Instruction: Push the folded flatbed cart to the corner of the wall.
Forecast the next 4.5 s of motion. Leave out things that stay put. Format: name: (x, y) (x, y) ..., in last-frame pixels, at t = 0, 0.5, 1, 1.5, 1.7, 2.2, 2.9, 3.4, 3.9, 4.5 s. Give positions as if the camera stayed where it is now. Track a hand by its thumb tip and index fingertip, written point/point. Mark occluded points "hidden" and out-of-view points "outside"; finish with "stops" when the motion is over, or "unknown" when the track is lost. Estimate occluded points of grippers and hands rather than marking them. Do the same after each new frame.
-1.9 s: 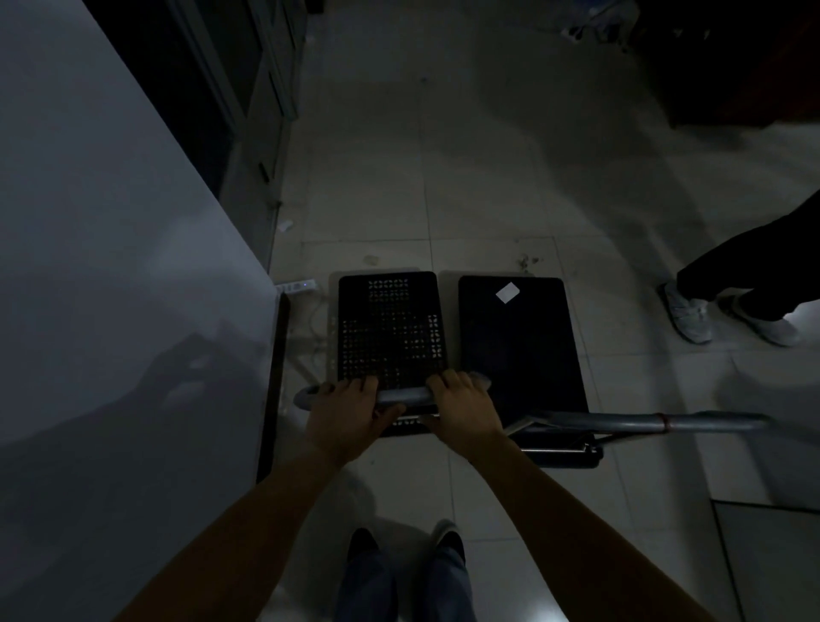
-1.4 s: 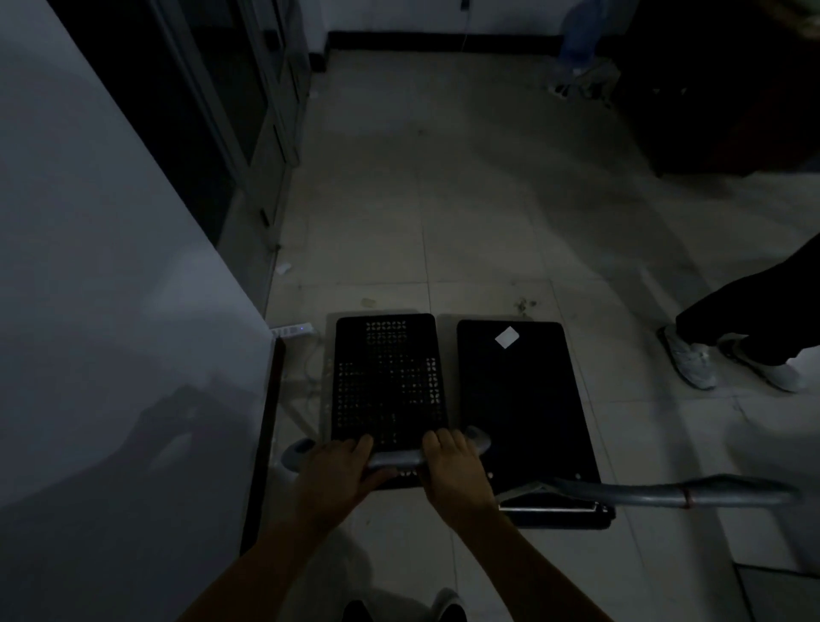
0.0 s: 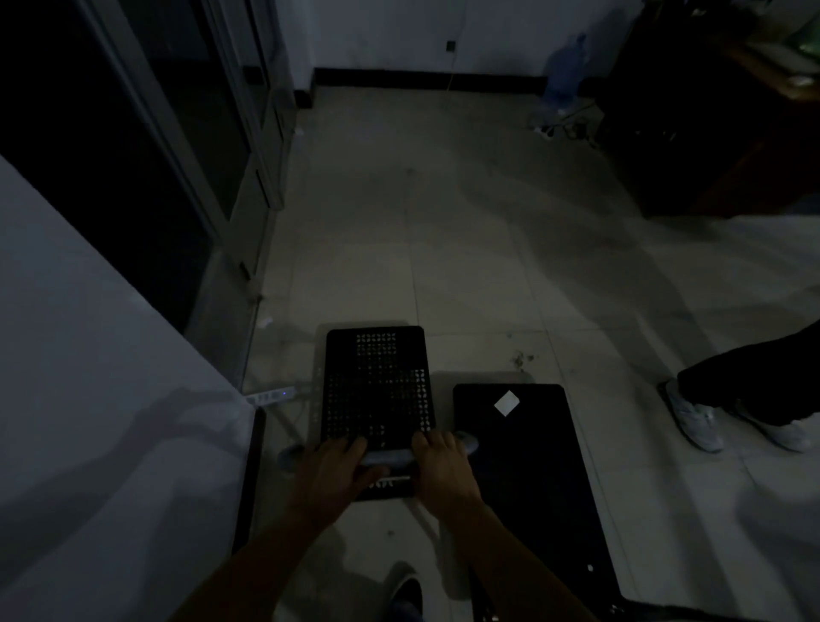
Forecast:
black flatbed cart with perforated deck: (378, 408) (377, 328) (363, 241) (363, 182) (364, 163) (367, 114) (354, 72) (354, 47) (358, 27) (354, 5)
left hand: (382, 459)/(358, 447) (383, 350)/(360, 355) (370, 263)/(352, 269) (368, 192)/(354, 204) (369, 173)/(356, 177) (371, 120)/(358, 132) (358, 76)/(347, 85) (355, 52)/(345, 58) (359, 27)/(350, 38) (356, 12)/(350, 17)
right hand: (422, 470)/(419, 455) (416, 371)/(414, 355) (398, 285)/(396, 270) (389, 215)/(391, 199) (391, 197)/(390, 182) (390, 145)/(389, 133) (374, 94)/(375, 85) (370, 66)/(372, 59) (371, 45)/(373, 37) (361, 12)/(370, 14)

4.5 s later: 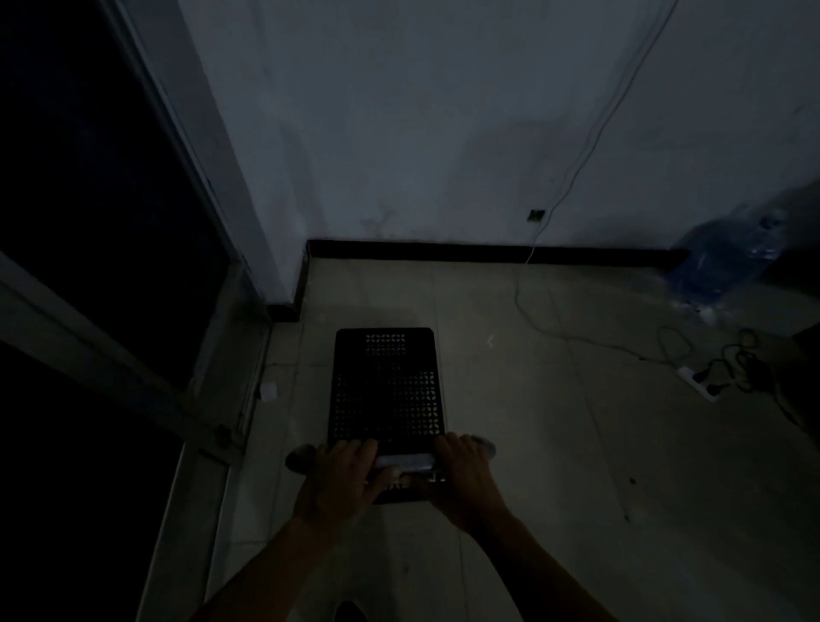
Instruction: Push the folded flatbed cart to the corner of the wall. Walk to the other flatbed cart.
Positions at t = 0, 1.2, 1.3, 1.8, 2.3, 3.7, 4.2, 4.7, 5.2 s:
black flatbed cart with perforated deck: (387, 410) (390, 275) (390, 273) (389, 265) (389, 265) (390, 266) (389, 262) (386, 276) (386, 276)
left hand: (393, 459)/(372, 444) (389, 244)/(374, 247) (389, 239)/(374, 243) (388, 220)/(375, 226) (391, 217)/(377, 223) (390, 223)/(374, 229) (384, 217)/(370, 216) (424, 179)/(415, 179) (553, 275)/(553, 253)
right hand: (408, 463)/(436, 459) (401, 254)/(418, 253) (400, 249)/(418, 250) (397, 232)/(416, 232) (400, 225)/(418, 228) (398, 230)/(416, 230) (395, 217)/(409, 210) (432, 197)/(454, 183) (552, 296)/(598, 286)

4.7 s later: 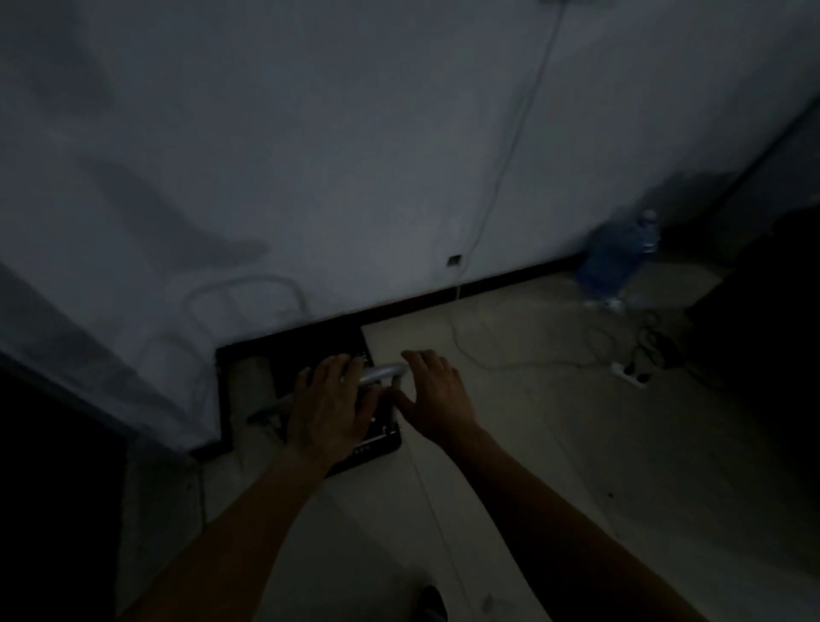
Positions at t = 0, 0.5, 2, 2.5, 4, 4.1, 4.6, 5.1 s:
left hand: (375, 383)/(357, 366) (583, 537)/(560, 476) unknown
right hand: (387, 391)/(404, 359) (578, 538)/(616, 500) unknown

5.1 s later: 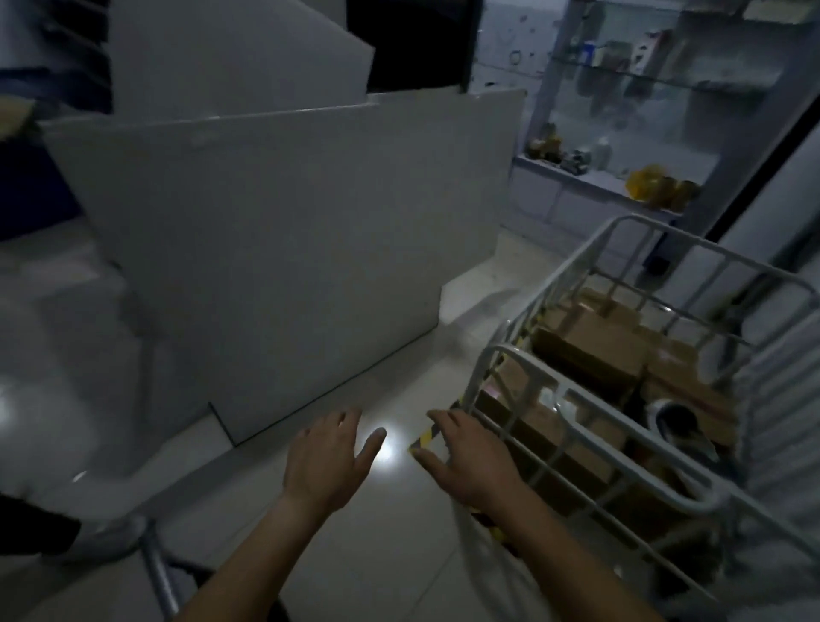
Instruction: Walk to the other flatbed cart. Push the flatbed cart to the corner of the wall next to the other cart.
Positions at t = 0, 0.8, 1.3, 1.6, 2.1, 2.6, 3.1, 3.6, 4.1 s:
black flatbed cart with white sticker: (192, 600) (192, 600) (192, 600) (192, 600) outside outside outside outside outside
left hand: (375, 427)/(355, 415) (176, 395)/(150, 422) (86, 551)/(57, 611) (78, 614)/outside outside outside outside outside outside
right hand: (408, 443)/(422, 404) (214, 369)/(195, 351) (140, 484)/(90, 480) (136, 541)/(77, 555) (164, 588)/(106, 612) (170, 604)/(150, 614) (169, 600)/(162, 589) (152, 610)/(150, 598) outside

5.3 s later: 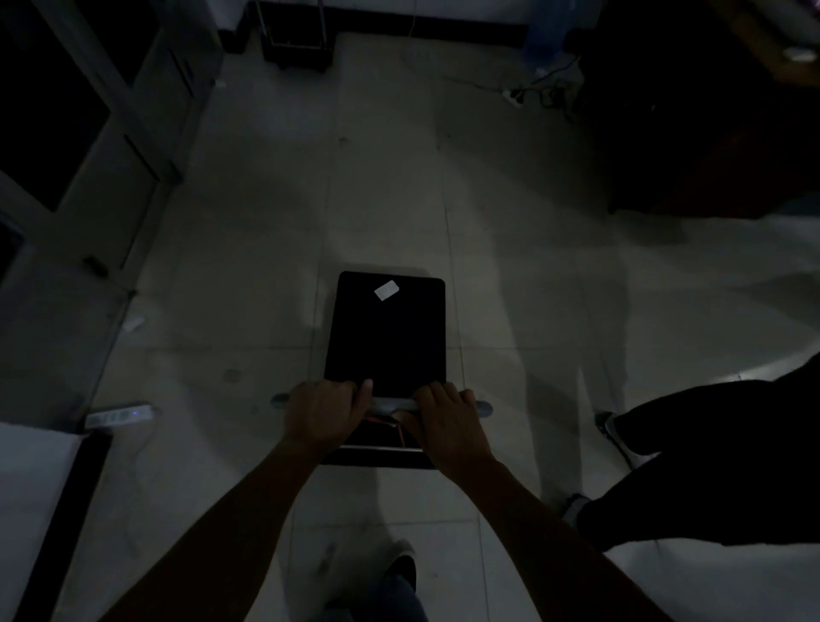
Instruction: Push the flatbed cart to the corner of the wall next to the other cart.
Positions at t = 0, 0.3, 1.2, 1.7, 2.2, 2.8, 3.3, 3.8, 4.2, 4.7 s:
black flatbed cart with white sticker: (386, 364) (380, 297) (378, 119) (388, 58) (375, 7) outside outside outside outside outside
left hand: (365, 381)/(340, 411) (369, 310)/(347, 332) (373, 127)/(361, 156) (380, 63)/(368, 92) (373, 10)/(371, 41) outside outside outside outside outside
right hand: (402, 404)/(422, 407) (402, 324)/(421, 331) (395, 141)/(410, 157) (401, 69)/(411, 89) (392, 25)/(402, 35) outside outside outside outside outside

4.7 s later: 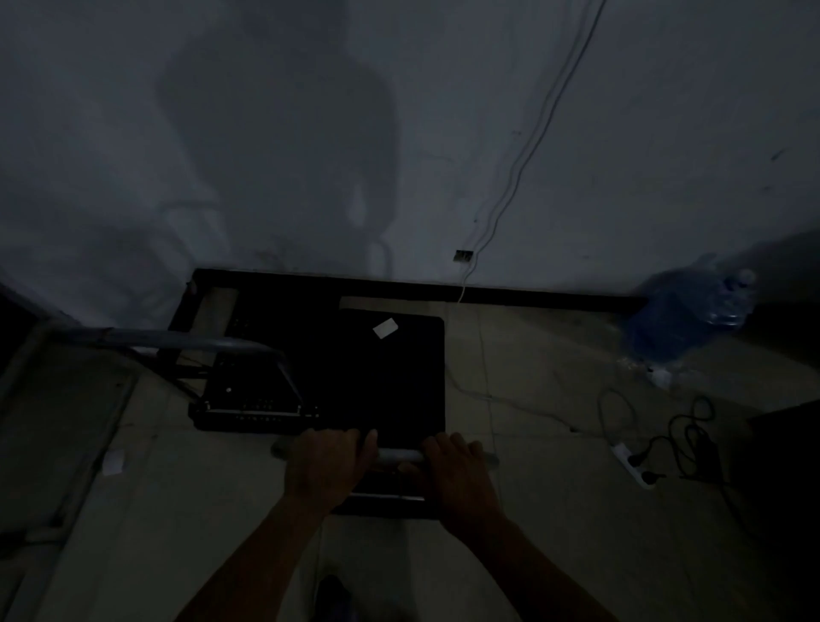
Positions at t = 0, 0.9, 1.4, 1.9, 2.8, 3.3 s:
black flatbed cart with white sticker: (383, 408) (377, 329) (374, 329) (369, 325) (376, 324) (376, 326)
left hand: (370, 435)/(347, 455) (371, 341)/(360, 348) (382, 335)/(362, 353) (382, 326)/(359, 353) (385, 330)/(360, 351) (379, 337)/(359, 338)
right hand: (407, 456)/(428, 462) (409, 352)/(425, 359) (411, 353)/(426, 357) (411, 353)/(426, 357) (412, 351)/(427, 358) (409, 351)/(422, 341)

